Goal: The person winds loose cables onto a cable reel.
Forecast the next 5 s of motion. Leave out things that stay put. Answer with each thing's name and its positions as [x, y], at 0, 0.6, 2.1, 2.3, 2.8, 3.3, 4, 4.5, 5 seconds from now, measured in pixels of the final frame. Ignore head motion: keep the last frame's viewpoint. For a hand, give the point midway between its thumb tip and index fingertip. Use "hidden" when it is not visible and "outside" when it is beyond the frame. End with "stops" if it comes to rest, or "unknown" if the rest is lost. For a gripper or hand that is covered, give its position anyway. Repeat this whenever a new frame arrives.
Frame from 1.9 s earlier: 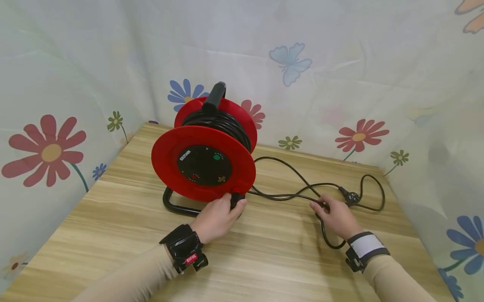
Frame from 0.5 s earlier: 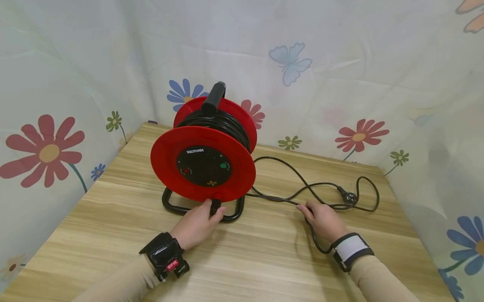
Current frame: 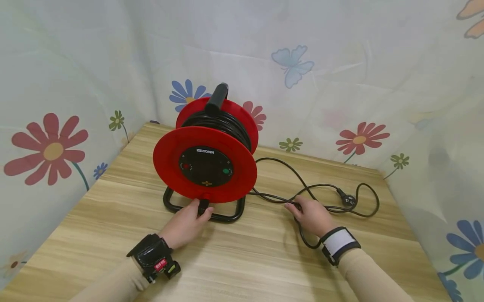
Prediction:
left hand: [213, 209] [205, 206] [204, 206] [202, 205] [200, 206] [197, 205] [186, 196] [177, 189] [172, 181]
right hand: [293, 207] [303, 211] [349, 203] [339, 221] [335, 223] [332, 218] [318, 214] [309, 210] [301, 209]

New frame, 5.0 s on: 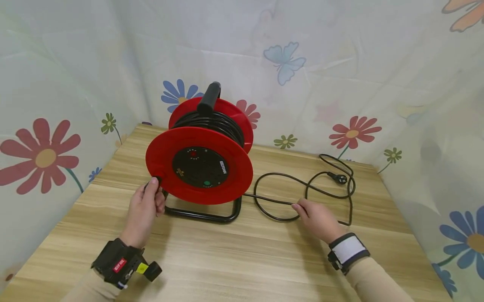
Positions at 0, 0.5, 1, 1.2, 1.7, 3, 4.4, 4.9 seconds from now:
black power cable with plug: [307, 186] [307, 187] [306, 186] [305, 185] [300, 186] [312, 197] [308, 203] [306, 203]
left hand: [165, 185] [160, 177] [162, 171] [163, 167] [170, 156] [174, 153] [205, 148] [212, 149]
right hand: [297, 208] [288, 207] [279, 204] [276, 204] [270, 205] [364, 206] [334, 209] [331, 209]

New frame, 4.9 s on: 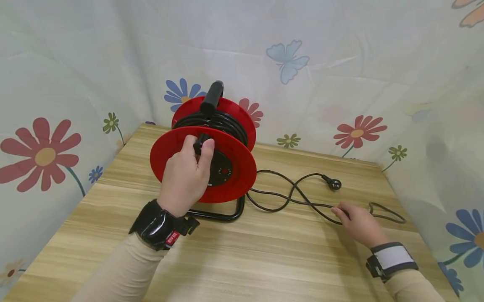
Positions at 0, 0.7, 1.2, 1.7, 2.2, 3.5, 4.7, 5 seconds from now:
black power cable with plug: [310, 204] [305, 201] [304, 202] [299, 201] [294, 200] [289, 200] [315, 202] [315, 202]
left hand: [214, 149] [229, 154] [233, 158] [244, 167] [251, 179] [248, 200] [244, 201] [242, 202]
right hand: [335, 210] [326, 209] [322, 210] [315, 209] [305, 207] [308, 207] [363, 208] [366, 208]

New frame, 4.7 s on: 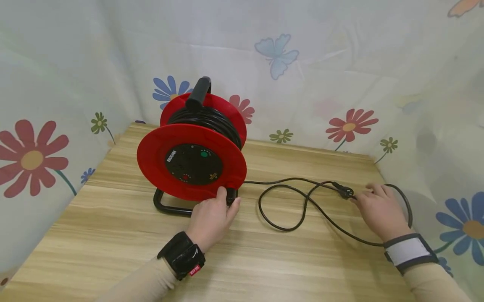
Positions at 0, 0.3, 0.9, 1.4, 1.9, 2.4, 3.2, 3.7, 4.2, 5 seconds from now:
black power cable with plug: [309, 198] [308, 197] [307, 198] [307, 198] [305, 195] [301, 194] [297, 193] stops
left hand: [236, 200] [234, 200] [228, 203] [221, 206] [209, 205] [201, 202] [186, 205] [182, 207] [191, 210] [192, 208]
right hand: [355, 202] [359, 201] [348, 204] [341, 204] [331, 203] [322, 203] [310, 204] [311, 202] [354, 187] [358, 183]

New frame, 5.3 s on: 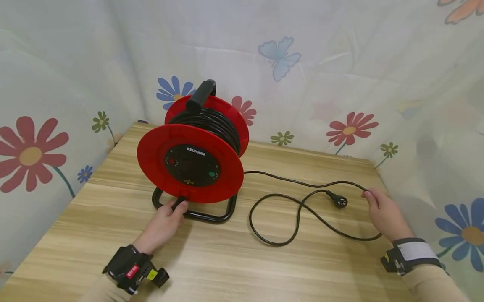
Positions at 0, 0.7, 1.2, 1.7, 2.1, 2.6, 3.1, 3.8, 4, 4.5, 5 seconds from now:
black power cable with plug: [302, 204] [304, 208] [303, 211] [298, 215] [293, 218] [286, 221] [283, 223] [276, 229] [275, 231] [277, 230] [333, 237]
left hand: [191, 207] [176, 197] [164, 187] [153, 176] [149, 167] [152, 158] [155, 153] [166, 146] stops
right hand: [365, 193] [350, 193] [338, 195] [323, 194] [315, 193] [305, 193] [299, 191] [289, 189] [286, 189] [319, 191] [343, 179]

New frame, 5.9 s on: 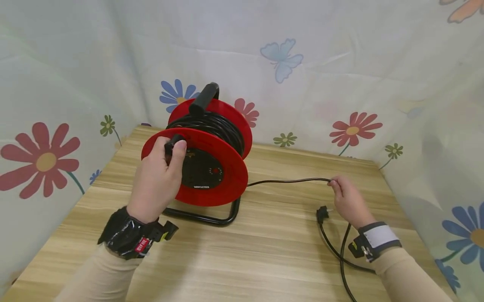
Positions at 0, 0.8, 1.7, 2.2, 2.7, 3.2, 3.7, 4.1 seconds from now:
black power cable with plug: [344, 238] [336, 249] [326, 239] [322, 231] [273, 184] [267, 184] [303, 196] [320, 198]
left hand: [187, 150] [205, 158] [229, 172] [236, 179] [240, 190] [241, 196] [243, 194] [243, 191]
right hand: [332, 182] [321, 184] [307, 187] [298, 187] [286, 187] [279, 188] [311, 201] [341, 208]

